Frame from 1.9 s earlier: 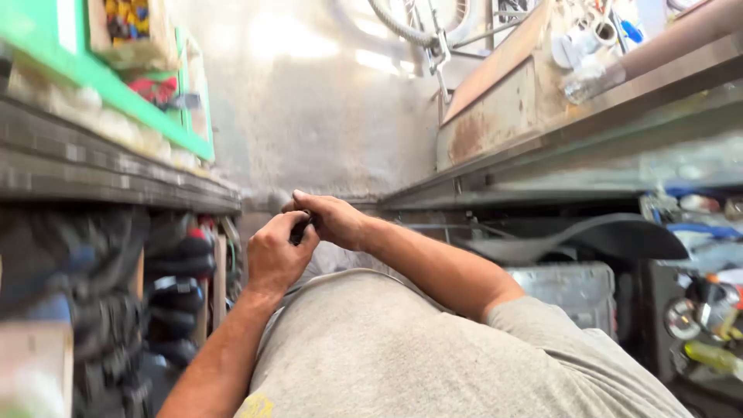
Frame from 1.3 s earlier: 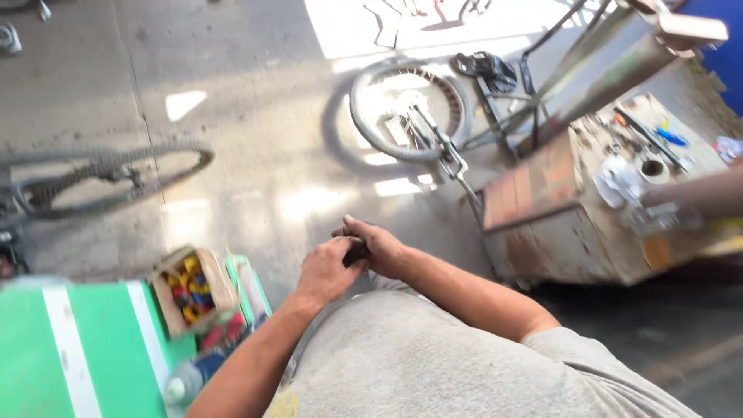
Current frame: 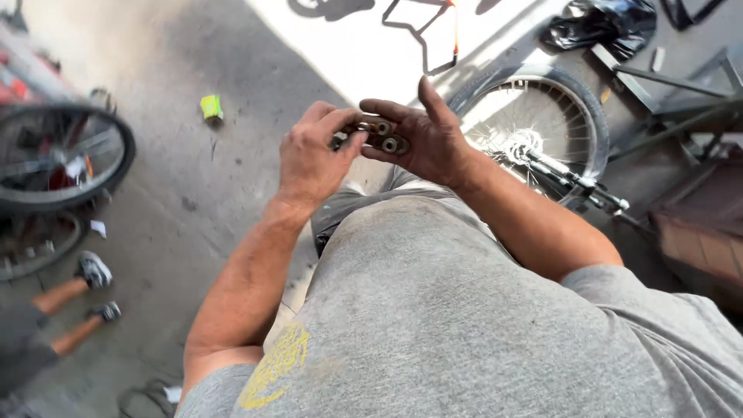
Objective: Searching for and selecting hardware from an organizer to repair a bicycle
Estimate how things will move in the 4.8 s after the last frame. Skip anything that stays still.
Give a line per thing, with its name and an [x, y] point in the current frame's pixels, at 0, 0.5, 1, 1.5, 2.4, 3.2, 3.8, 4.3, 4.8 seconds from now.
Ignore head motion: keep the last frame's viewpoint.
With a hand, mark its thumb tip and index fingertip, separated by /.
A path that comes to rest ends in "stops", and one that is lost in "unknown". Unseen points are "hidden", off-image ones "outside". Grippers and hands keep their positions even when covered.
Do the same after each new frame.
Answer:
handful of metal washers: [385, 137] outside outside outside hidden hidden outside outside outside
black bicycle pedal: [338, 140] outside outside outside hidden hidden hidden hidden hidden
left hand: [364, 133]/[359, 117] outside outside outside outside outside outside outside outside
right hand: [433, 79]/[361, 105] outside outside outside outside outside outside outside outside

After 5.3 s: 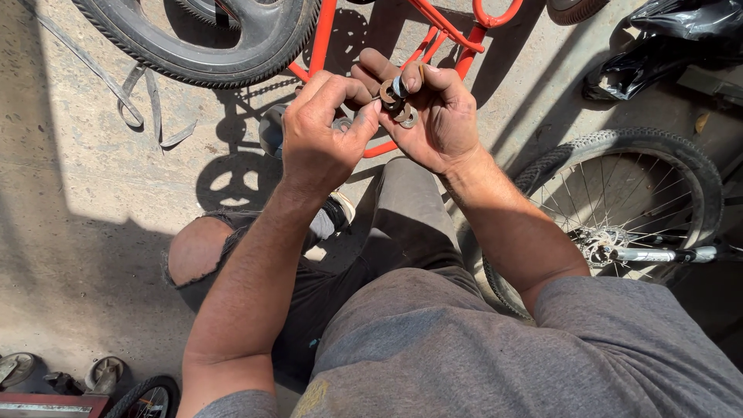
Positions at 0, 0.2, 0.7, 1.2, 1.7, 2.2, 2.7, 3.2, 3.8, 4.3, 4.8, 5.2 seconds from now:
handful of metal washers: [398, 99] [405, 97] [405, 98] [403, 92] [401, 99] [405, 100] [406, 93] [442, 57] [459, 44] [473, 34] [406, 101] [419, 111]
black bicycle pedal: hidden [351, 150] [346, 129] [345, 131] [356, 143] [356, 144] [358, 146] [359, 147] [363, 150] [363, 142] [359, 137] [360, 144]
left hand: [368, 104]/[361, 113] [366, 104]/[356, 103] [373, 106]/[382, 96] [358, 112]/[373, 104] [370, 95]/[370, 86] [366, 90]/[371, 85] [369, 93]/[377, 92] [374, 96]/[371, 86] [383, 99]/[381, 89] [377, 95]/[376, 83] [372, 90]/[369, 78] [368, 94]/[372, 81]
right hand: [423, 71]/[415, 90] [424, 77]/[406, 86] [426, 60]/[407, 77] [418, 68]/[391, 59] [412, 71]/[387, 71] [417, 67]/[393, 73] [388, 99]/[384, 67] [436, 42]/[433, 24] unknown

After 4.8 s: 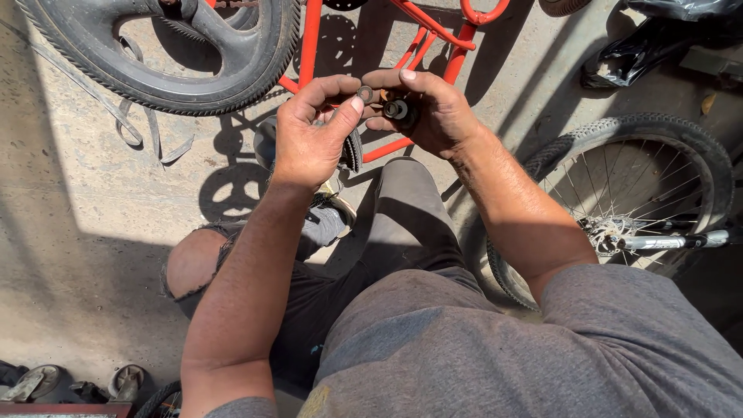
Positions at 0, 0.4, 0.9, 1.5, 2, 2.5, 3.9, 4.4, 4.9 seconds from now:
handful of metal washers: [396, 107] [410, 115] [397, 105] [383, 104] [381, 97] [379, 93] [427, 66] [420, 78] [411, 92]
black bicycle pedal: [349, 147] [351, 154] hidden hidden hidden [359, 155] stops
left hand: [359, 100]/[356, 87] [356, 104]/[360, 89] [375, 115]/[374, 93] [360, 99]/[358, 84] [400, 129]/[389, 114] [366, 108]/[373, 107] [369, 105]/[364, 97] [372, 112]/[371, 105] [371, 106]/[370, 98]
right hand: [402, 74]/[364, 81] [394, 92]/[383, 79] [407, 75]/[371, 65] [414, 62]/[382, 87] [434, 53]/[363, 58] [433, 55]/[363, 61] [425, 42]/[422, 51] unknown

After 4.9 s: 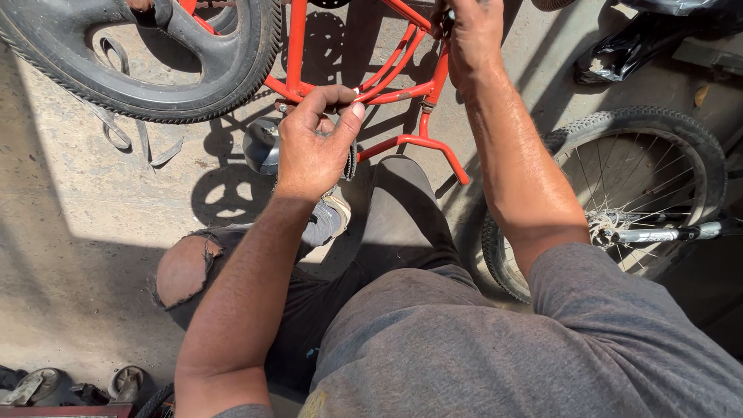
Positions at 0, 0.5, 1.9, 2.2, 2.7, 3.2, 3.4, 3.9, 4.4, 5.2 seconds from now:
handful of metal washers: [397, 93] [388, 108] [371, 107] [369, 106] [370, 107] [370, 106] [371, 107] [369, 105] [364, 103] [405, 106]
black bicycle pedal: [348, 158] [352, 172] [332, 148] [329, 148] hidden hidden hidden hidden hidden [349, 158]
left hand: [357, 109]/[355, 101] [373, 123]/[369, 130] [337, 101]/[325, 81] [329, 95]/[329, 84] [346, 107]/[351, 93] [363, 124]/[362, 103] [366, 124]/[361, 104] [353, 107]/[346, 106] [357, 121]/[346, 115] [357, 111]/[356, 96]

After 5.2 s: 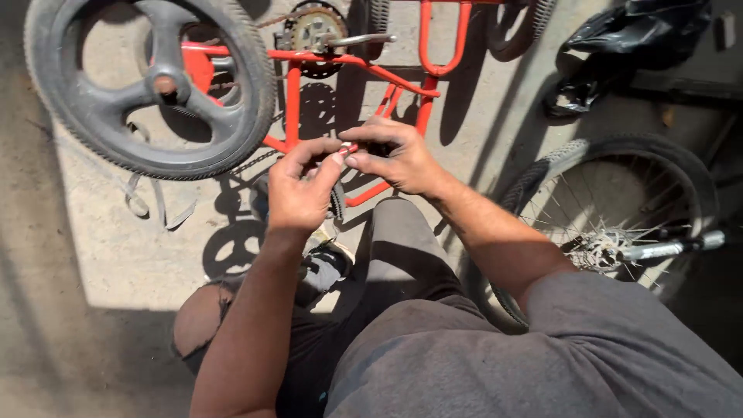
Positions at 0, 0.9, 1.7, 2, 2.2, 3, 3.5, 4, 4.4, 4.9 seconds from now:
handful of metal washers: [377, 147] [415, 47] [404, 95] [400, 113] [397, 124] [348, 136] [348, 136] [350, 134] [351, 137] [350, 141]
left hand: [337, 157]/[335, 145] [347, 171]/[343, 155] [347, 169]/[345, 154] [341, 174]/[336, 158] [353, 168]/[348, 152] [344, 158]/[338, 137] [318, 137]/[327, 137] [317, 136]/[325, 142] [322, 144]/[324, 138] [330, 151]/[335, 145]
right hand: [342, 162]/[339, 136] [384, 41]/[391, 28] [386, 39]/[391, 28] [402, 52]/[399, 59] [388, 93]/[387, 97] [420, 84]/[324, 90] [413, 85]/[320, 96] [412, 84]/[326, 97] [402, 85]/[326, 104] [389, 89]/[324, 110]

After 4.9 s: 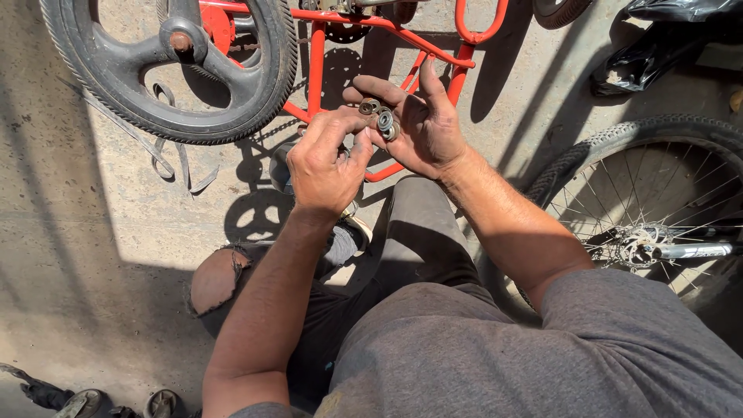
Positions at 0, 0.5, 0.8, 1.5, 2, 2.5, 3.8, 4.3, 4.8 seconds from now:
handful of metal washers: [381, 118] [380, 135] hidden hidden hidden [445, 49] [373, 109] [366, 124] [363, 122]
left hand: [359, 128]/[365, 123] [356, 127]/[363, 123] [362, 128]/[368, 121] [362, 130]/[368, 124] [365, 130]/[371, 123] [367, 129]/[354, 110] [377, 136]/[372, 117] [367, 130]/[366, 115] [340, 115]/[337, 108]
right hand: [429, 63]/[355, 82] [376, 114]/[362, 116] [379, 117]/[377, 104] outside/[434, 4] outside [431, 23]/[429, 9] [449, 60]/[356, 76] [425, 74]/[339, 89] [431, 68]/[344, 87]

